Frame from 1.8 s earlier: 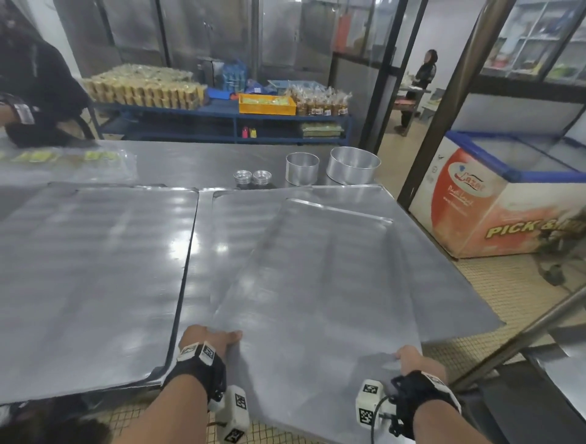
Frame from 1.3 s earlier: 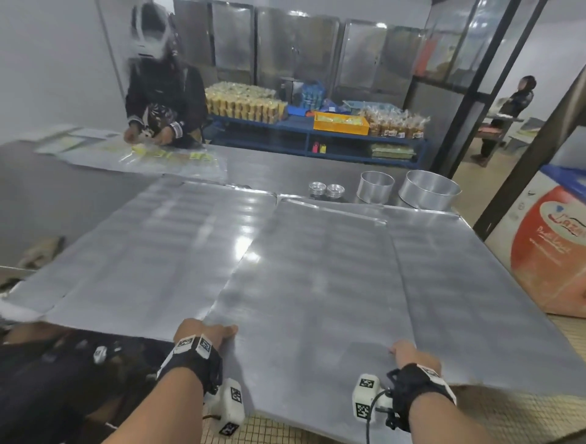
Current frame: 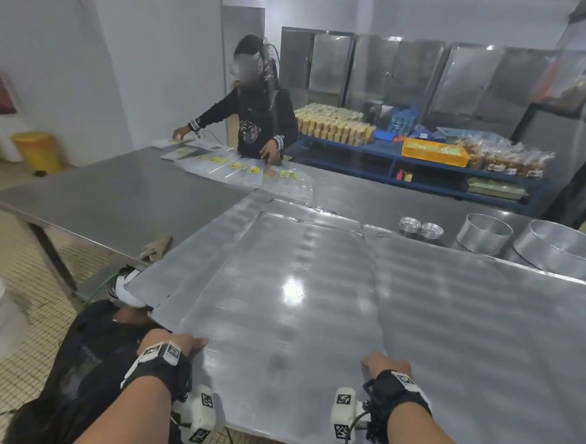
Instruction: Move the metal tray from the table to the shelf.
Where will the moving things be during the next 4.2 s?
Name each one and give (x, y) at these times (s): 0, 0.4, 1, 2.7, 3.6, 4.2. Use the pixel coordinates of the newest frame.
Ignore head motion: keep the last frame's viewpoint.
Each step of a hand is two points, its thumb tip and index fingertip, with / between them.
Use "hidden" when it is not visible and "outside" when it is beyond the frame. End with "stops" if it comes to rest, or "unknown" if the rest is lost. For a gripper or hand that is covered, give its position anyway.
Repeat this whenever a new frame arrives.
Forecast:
large flat metal tray: (295, 300) (285, 281) (273, 266) (278, 277) (342, 325) outside
left hand: (213, 339)/(180, 346) (207, 308)/(183, 315) (201, 287)/(181, 295) (231, 255)/(218, 260) (274, 286)/(264, 287) outside/(422, 425)

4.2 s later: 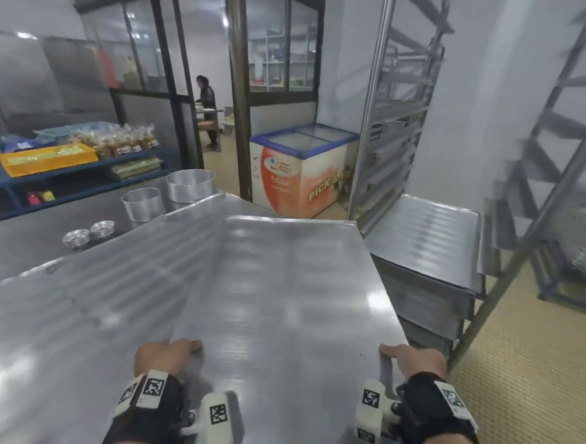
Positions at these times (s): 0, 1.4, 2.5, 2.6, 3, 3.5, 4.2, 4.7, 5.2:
large flat metal tray: (291, 320) (400, 263) (431, 226) (430, 226) (430, 227) (426, 234) (422, 230) (425, 225) (427, 223)
left hand: (198, 343)/(182, 350) (335, 268)/(323, 272) (368, 239)/(359, 241) (368, 237)/(358, 239) (369, 234)/(361, 234) (372, 242)/(360, 242) (351, 261)/(330, 261) (382, 270)/(359, 247) (370, 292)/(380, 265)
right hand: (380, 347)/(398, 362) (481, 339)/(486, 344) (483, 282)/(490, 288) (485, 279)/(495, 286) (481, 277)/(492, 285) (478, 275)/(488, 284) (479, 312)/(489, 322) (450, 289)/(488, 304) (439, 323)/(450, 288)

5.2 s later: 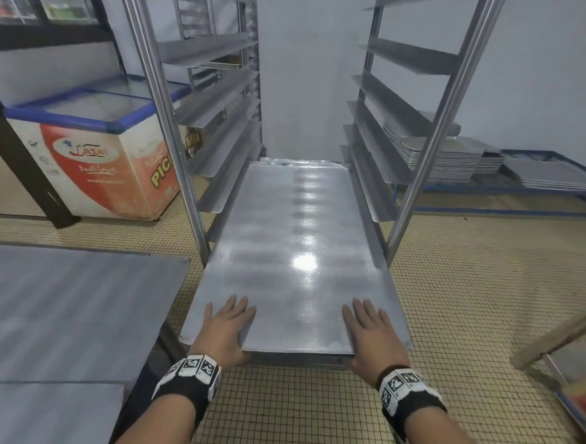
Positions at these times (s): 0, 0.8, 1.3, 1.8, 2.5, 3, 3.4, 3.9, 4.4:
large flat metal tray: (299, 243) (301, 187) (302, 174) (305, 174) (299, 193) (299, 193) hidden hidden hidden
large flat metal tray: (50, 414) (50, 414) (50, 414) (50, 414) (50, 414) outside outside outside outside
left hand: (252, 352)/(254, 300) (254, 269)/(266, 237) (256, 251)/(266, 223) (256, 243)/(263, 222) (129, 365)/(125, 339) outside outside outside unknown
right hand: (346, 354)/(345, 300) (339, 273)/(337, 237) (338, 252)/(334, 220) (340, 243)/(335, 218) (239, 296)/(237, 298) (84, 429)/(95, 412) (45, 430)/(72, 401) outside/(80, 394) outside

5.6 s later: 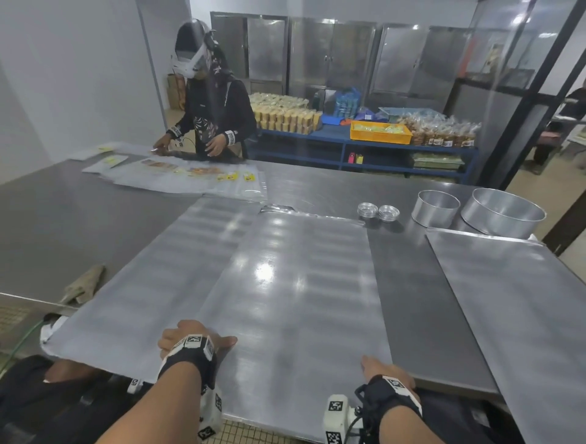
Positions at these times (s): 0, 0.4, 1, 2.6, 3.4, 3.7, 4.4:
large flat metal tray: (300, 302) (295, 297) (305, 303) (369, 358) (362, 360) (361, 361) (455, 427)
left hand: (235, 335)/(183, 338) (230, 333)/(185, 333) (253, 339)/(214, 339) (297, 377)/(264, 395) (289, 340)/(267, 351) (281, 329)/(266, 333) (347, 311)/(340, 313)
right hand: (358, 361)/(373, 382) (347, 365)/(367, 386) (375, 366)/(383, 377) (456, 415)/(476, 436) (439, 378)/(460, 400) (448, 393)/(469, 418) outside

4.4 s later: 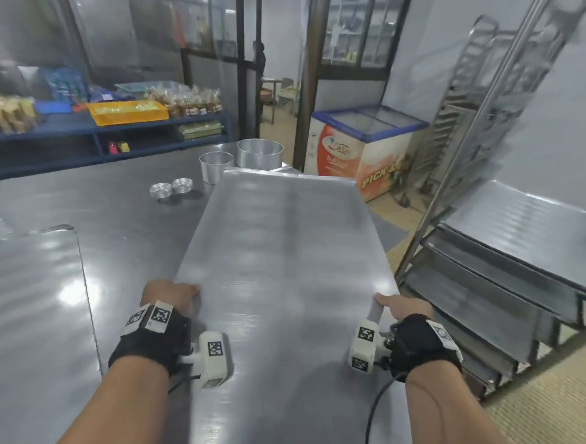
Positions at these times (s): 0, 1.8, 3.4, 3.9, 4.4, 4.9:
large flat metal tray: (288, 284) (500, 280) (516, 241) (523, 224) (531, 226) (539, 217)
left hand: (190, 269)/(185, 277) (431, 237)/(418, 238) (469, 204)/(457, 202) (510, 246)/(484, 241) (466, 274)/(498, 252) (478, 256)/(505, 237)
right hand: (373, 297)/(393, 312) outside outside (560, 259)/(575, 276) (509, 297)/(534, 269) (531, 282)/(539, 252)

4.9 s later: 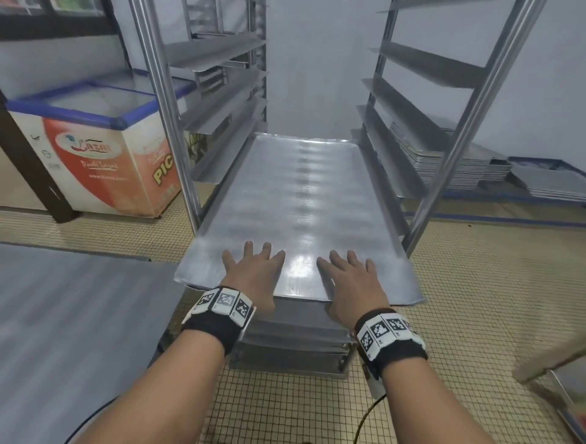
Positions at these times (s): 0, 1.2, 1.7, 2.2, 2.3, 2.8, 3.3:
large flat metal tray: (302, 209) (309, 163) (296, 172) (296, 172) (296, 172) (296, 172) hidden
large flat metal tray: (64, 330) (64, 330) (64, 330) (18, 345) (18, 349) (32, 362) (28, 382)
left hand: (262, 302)/(282, 252) (274, 222)/(289, 194) (269, 236)/(257, 208) (136, 342)/(104, 334) (125, 379)/(81, 371) (45, 440)/outside outside
right hand: (326, 302)/(318, 257) (328, 226)/(320, 199) (300, 239)/(308, 212) (189, 287)/(186, 269) (175, 298)/(175, 285) (166, 328)/(167, 299) (145, 351)/(168, 294)

